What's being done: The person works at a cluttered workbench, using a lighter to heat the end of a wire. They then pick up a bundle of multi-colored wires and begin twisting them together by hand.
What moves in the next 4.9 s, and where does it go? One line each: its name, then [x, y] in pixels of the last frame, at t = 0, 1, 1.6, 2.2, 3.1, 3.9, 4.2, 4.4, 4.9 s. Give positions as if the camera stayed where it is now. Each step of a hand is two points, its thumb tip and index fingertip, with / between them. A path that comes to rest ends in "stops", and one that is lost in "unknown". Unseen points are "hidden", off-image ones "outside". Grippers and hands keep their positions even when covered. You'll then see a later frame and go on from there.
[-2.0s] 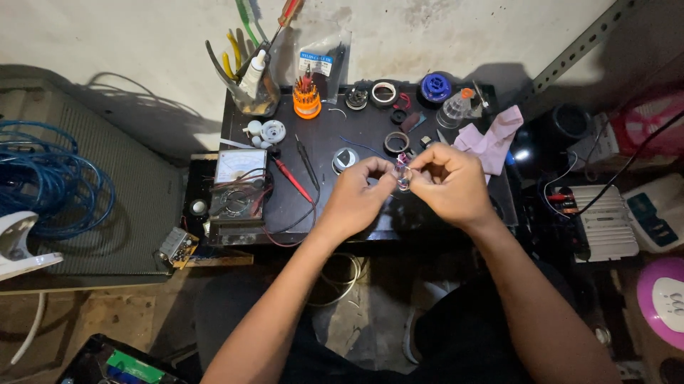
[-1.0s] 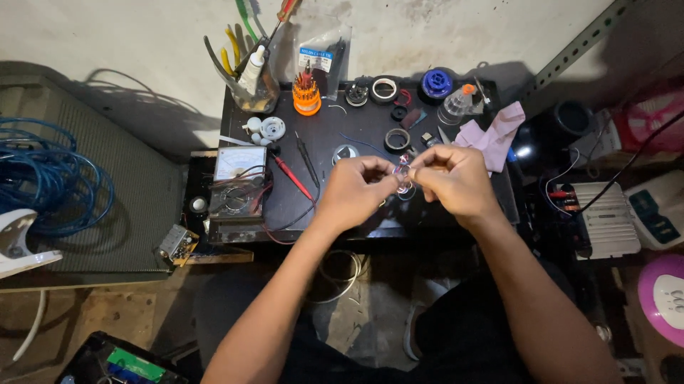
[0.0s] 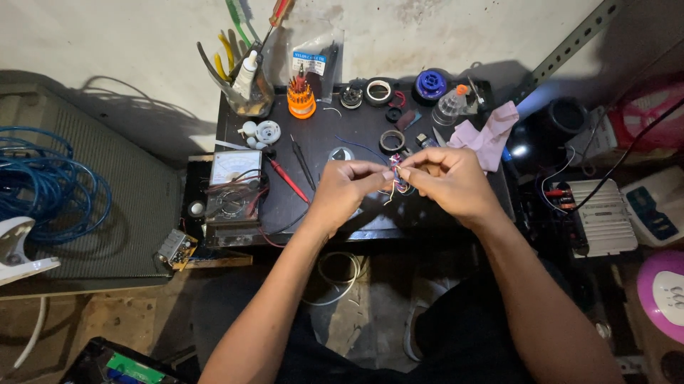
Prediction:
bundle of multi-colored wires: [399, 178] [399, 175] [399, 178] [400, 184] [393, 179] [394, 178] [391, 177] [388, 169] [390, 165]
left hand: [391, 175]/[397, 170] [389, 178]/[397, 173] [385, 173]/[396, 170] [386, 174]/[391, 169] [377, 172]/[383, 168] [378, 171]/[383, 168] [374, 170]/[380, 167] [375, 166]/[380, 162] [387, 173]/[387, 160]
right hand: [407, 173]/[401, 165] [408, 173]/[400, 170] [411, 168]/[403, 162] [413, 176]/[408, 177] [409, 165]/[401, 157] [406, 153]/[398, 152] [409, 148]/[408, 142] [404, 156]/[404, 152] [399, 165]/[394, 161]

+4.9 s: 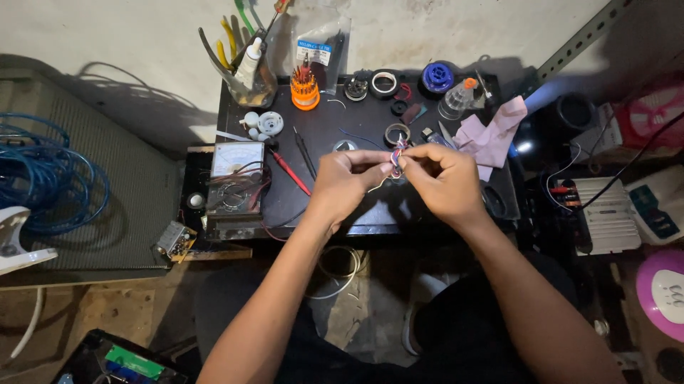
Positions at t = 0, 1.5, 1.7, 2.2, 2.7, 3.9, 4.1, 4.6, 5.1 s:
bundle of multi-colored wires: [397, 160] [397, 162] [395, 160] [393, 155] [400, 165] [395, 179] [391, 190] [390, 196] [393, 182]
left hand: [394, 168]/[393, 155] [386, 159]/[392, 157] [382, 156]/[390, 155] [382, 151]/[389, 155] [380, 150]/[393, 149] [386, 161]/[399, 163] [386, 170]/[397, 175] [387, 179]/[397, 186] [385, 174]/[393, 179]
right hand: [406, 161]/[400, 156] [400, 162]/[396, 158] [398, 165]/[392, 162] [393, 169]/[385, 164] [426, 147]/[417, 138] [406, 163]/[395, 171] [401, 174]/[399, 177] [405, 177]/[404, 182] [413, 165]/[409, 144]

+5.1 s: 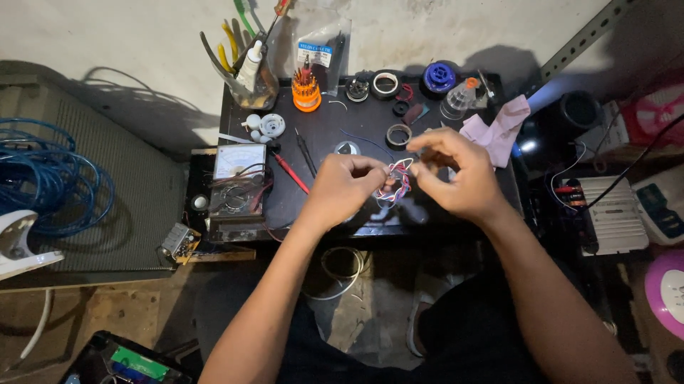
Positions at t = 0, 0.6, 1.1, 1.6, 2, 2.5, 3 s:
bundle of multi-colored wires: [394, 182] [397, 178] [397, 181] [395, 163] [406, 155] [396, 160] [392, 166]
left hand: [386, 174]/[394, 180] [389, 173]/[394, 174] [390, 175]/[395, 175] [392, 164]/[395, 161] [414, 176]/[416, 164] [382, 150]/[386, 136] [398, 163]/[396, 147]
right hand: [414, 165]/[409, 144] [429, 143]/[425, 141] [415, 149]/[420, 152] [474, 111]/[443, 133] [422, 159]/[417, 148] [421, 154]/[412, 147] [415, 159]/[406, 160]

